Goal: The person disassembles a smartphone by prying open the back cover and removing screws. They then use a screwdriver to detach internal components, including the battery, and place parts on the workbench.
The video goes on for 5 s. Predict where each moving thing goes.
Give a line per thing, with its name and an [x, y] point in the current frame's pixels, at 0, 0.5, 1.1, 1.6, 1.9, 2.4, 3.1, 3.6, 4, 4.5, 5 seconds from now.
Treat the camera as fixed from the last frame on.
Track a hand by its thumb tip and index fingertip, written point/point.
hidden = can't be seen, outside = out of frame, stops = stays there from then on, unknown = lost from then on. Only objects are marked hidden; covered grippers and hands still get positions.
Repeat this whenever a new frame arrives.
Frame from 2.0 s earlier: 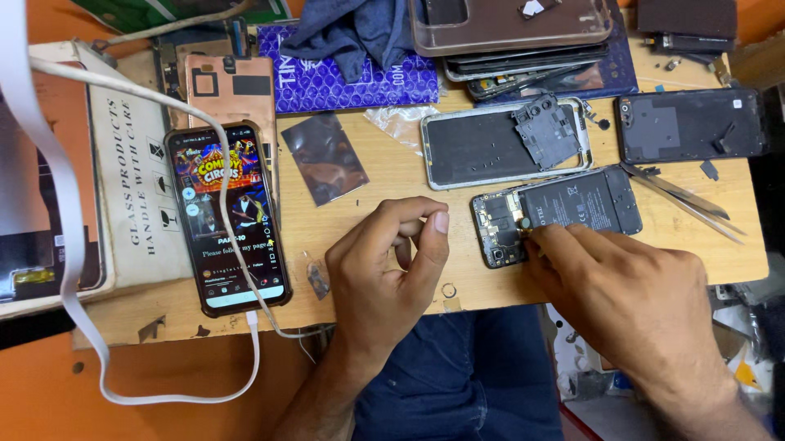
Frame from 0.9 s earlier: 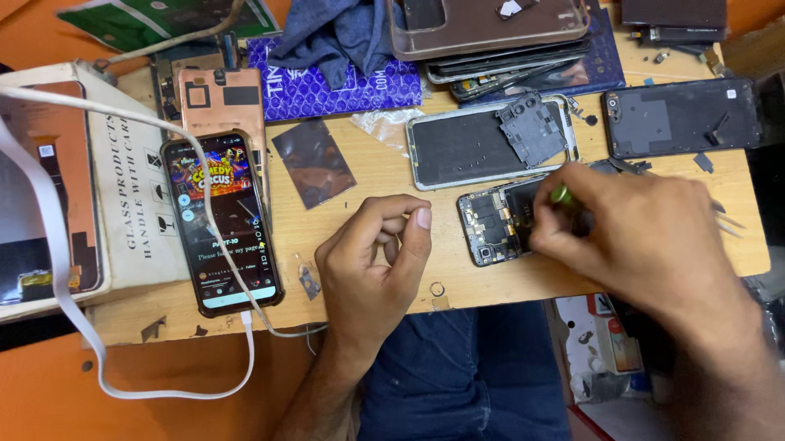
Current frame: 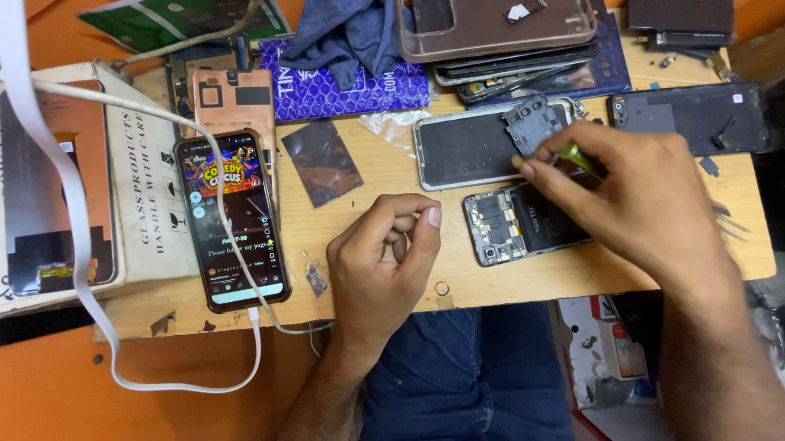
yellow-green screwdriver: [579, 158] [544, 151] [518, 178] [499, 198] [490, 201] [674, 159] [687, 183] [647, 195] [623, 201] [641, 192] [642, 190]
round fingerprint sensor with flex cable: [518, 162] [449, 140] stops
left hand: [433, 213]/[430, 206] [430, 213]/[428, 208] [429, 214]/[427, 210] [429, 212]/[427, 208] [426, 212]/[425, 208] [475, 255]/[474, 223] [475, 268]/[485, 236] [476, 270]/[482, 236] [476, 271]/[478, 237] [513, 287]/[518, 251] [562, 287]/[565, 248]
right hand: [524, 175]/[539, 160] [500, 164]/[498, 146] [509, 213]/[530, 201] [503, 209]/[527, 207] [495, 216]/[521, 205] [653, 183]/[626, 147] [642, 188]/[748, 145] [606, 212]/[677, 174] [620, 198]/[646, 163] [645, 195]/[666, 163] [640, 195]/[669, 157]

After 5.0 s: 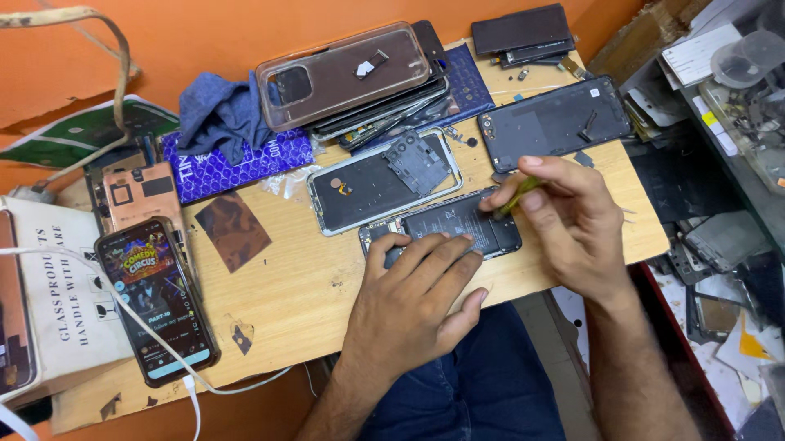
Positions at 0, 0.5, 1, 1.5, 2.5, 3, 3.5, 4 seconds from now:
yellow-green screwdriver: [520, 194] [538, 179] [589, 165] [574, 163] [543, 148] [540, 157] [543, 155] [530, 161]
left hand: [482, 295]/[474, 258] [491, 256]/[480, 228] [418, 226]/[408, 215] [348, 221]/[335, 206] [469, 267]/[469, 260] [483, 271]/[469, 258] stops
right hand: [523, 197]/[529, 161] [516, 196]/[562, 144] [566, 176]/[639, 127] [560, 172]/[624, 117] [537, 148]/[534, 136] [531, 147]/[523, 147] [539, 147]/[528, 150] [544, 139]/[527, 149]

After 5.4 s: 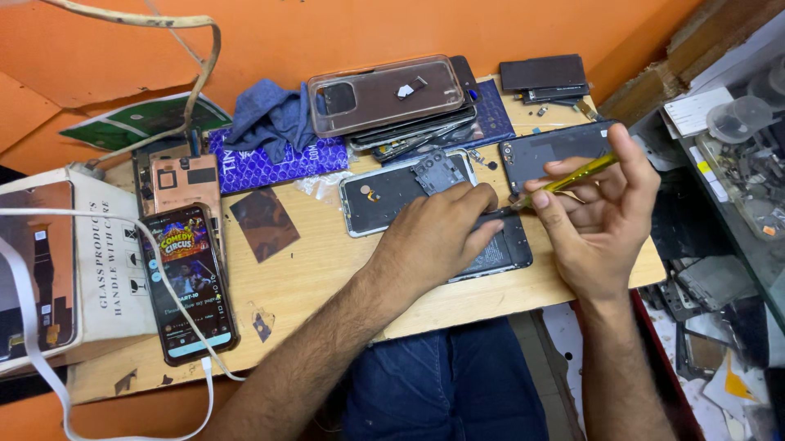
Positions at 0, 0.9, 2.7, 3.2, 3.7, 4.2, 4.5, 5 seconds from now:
yellow-green screwdriver: [568, 180] [569, 185] hidden [551, 201] [552, 195] [547, 221] [588, 217] [563, 216]
left hand: [497, 227]/[484, 214] [356, 209]/[340, 196] [513, 267]/[507, 260] [514, 268]/[504, 259] [504, 277]/[497, 267] [495, 274]/[481, 257] [481, 265]/[471, 254] [362, 212]/[357, 204]
right hand: [536, 196]/[608, 138] [539, 203]/[601, 148] [532, 197]/[532, 179] [537, 200]/[533, 186] [565, 201]/[562, 183] [526, 240]/[590, 177] [554, 224]/[639, 184] [538, 231]/[599, 190]

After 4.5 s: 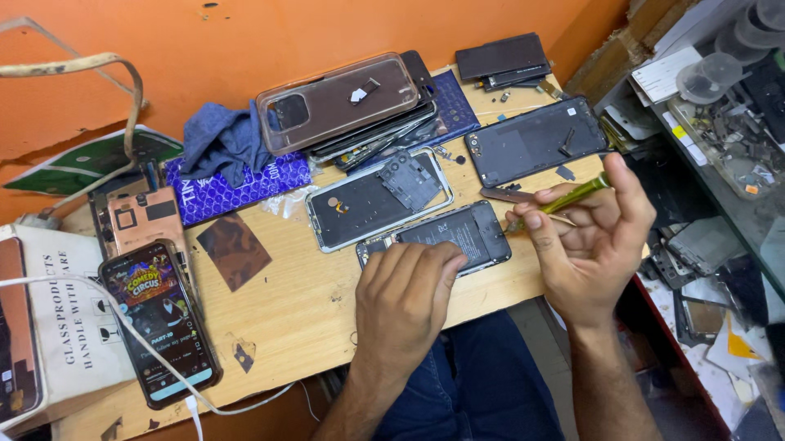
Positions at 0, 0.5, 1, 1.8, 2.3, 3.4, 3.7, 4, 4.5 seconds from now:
yellow-green screwdriver: [564, 201] [540, 203] [536, 211] [545, 203] [562, 200] [541, 229] [549, 228] [553, 221] [548, 221]
left hand: [463, 264]/[450, 254] [336, 224]/[330, 217] [442, 263]/[434, 234] [486, 278]/[480, 256] [484, 281]/[476, 256] [368, 223]/[351, 200] [502, 279]/[491, 252] [504, 265]/[496, 245] [502, 265]/[495, 242]
right hand: [532, 212]/[611, 162] [518, 220]/[571, 173] [521, 224]/[557, 187] [532, 211]/[569, 176] [536, 212]/[602, 170] [525, 246]/[573, 206] [531, 247]/[581, 211] [534, 225]/[545, 207] [535, 209]/[545, 192]

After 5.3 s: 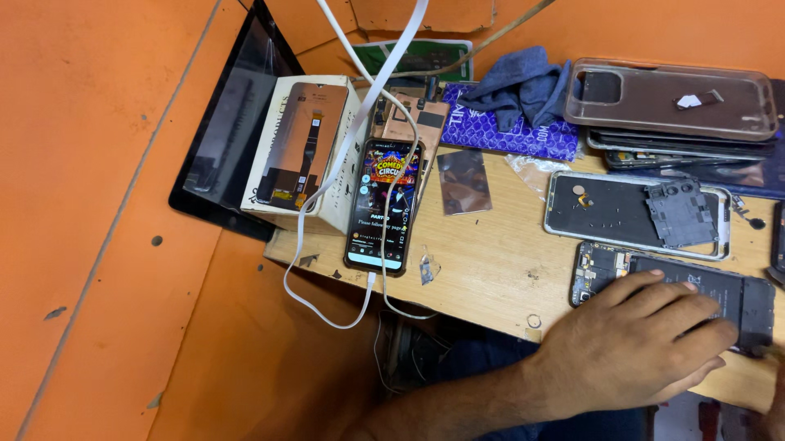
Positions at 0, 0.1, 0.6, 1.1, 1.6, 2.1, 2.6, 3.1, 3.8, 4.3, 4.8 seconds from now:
yellow-green screwdriver: [773, 353] [767, 351] [770, 354] [773, 356] [776, 359] outside outside outside outside outside outside
left hand: [719, 367]/[725, 331] [719, 367]/[725, 331] [713, 368]/[722, 332] [711, 366]/[716, 333] [715, 366]/[720, 332] [682, 368]/[689, 327] [698, 359]/[692, 339] [559, 227]/[558, 204] [658, 369]/[678, 334] [654, 368]/[671, 333] [690, 373]/[698, 335]
right hand: [766, 331]/[775, 313] [768, 333]/[775, 313] [772, 342]/[770, 319] [778, 350]/[764, 324] [765, 345]/[775, 327] [758, 361]/outside [784, 376]/outside [766, 366]/outside [773, 367]/outside [763, 352]/outside outside

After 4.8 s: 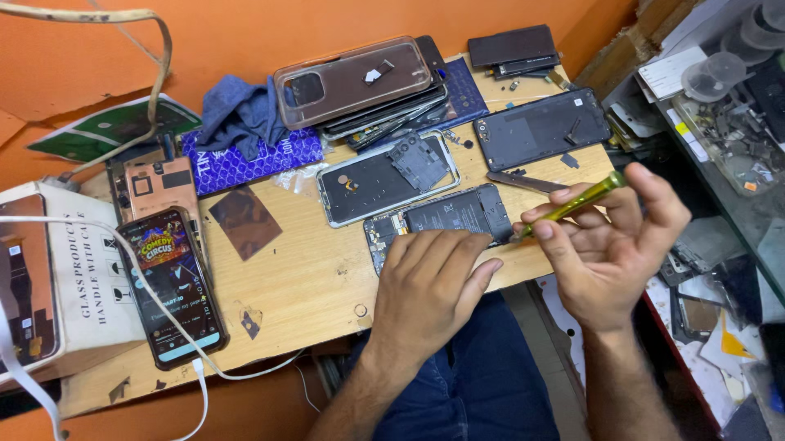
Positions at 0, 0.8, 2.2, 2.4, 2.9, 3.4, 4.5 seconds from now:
yellow-green screwdriver: [574, 203] [555, 211] [548, 215] [579, 181] [582, 177] [585, 184] [511, 105]
small black plastic speaker cover: [495, 213] [495, 213] [495, 213] [495, 213] [495, 213] [501, 211] [322, 202]
left hand: [495, 268]/[484, 238] [494, 267]/[491, 230] [484, 255]/[475, 242] [390, 219]/[381, 207] [396, 203]/[381, 175] [504, 250]/[478, 182] [313, 196]/[300, 174]
right hand: [549, 224]/[635, 178] [535, 230]/[588, 190] [529, 228]/[605, 186] [553, 198]/[635, 157] [562, 190]/[639, 148] [566, 189]/[648, 152] [538, 106]/[517, 92]

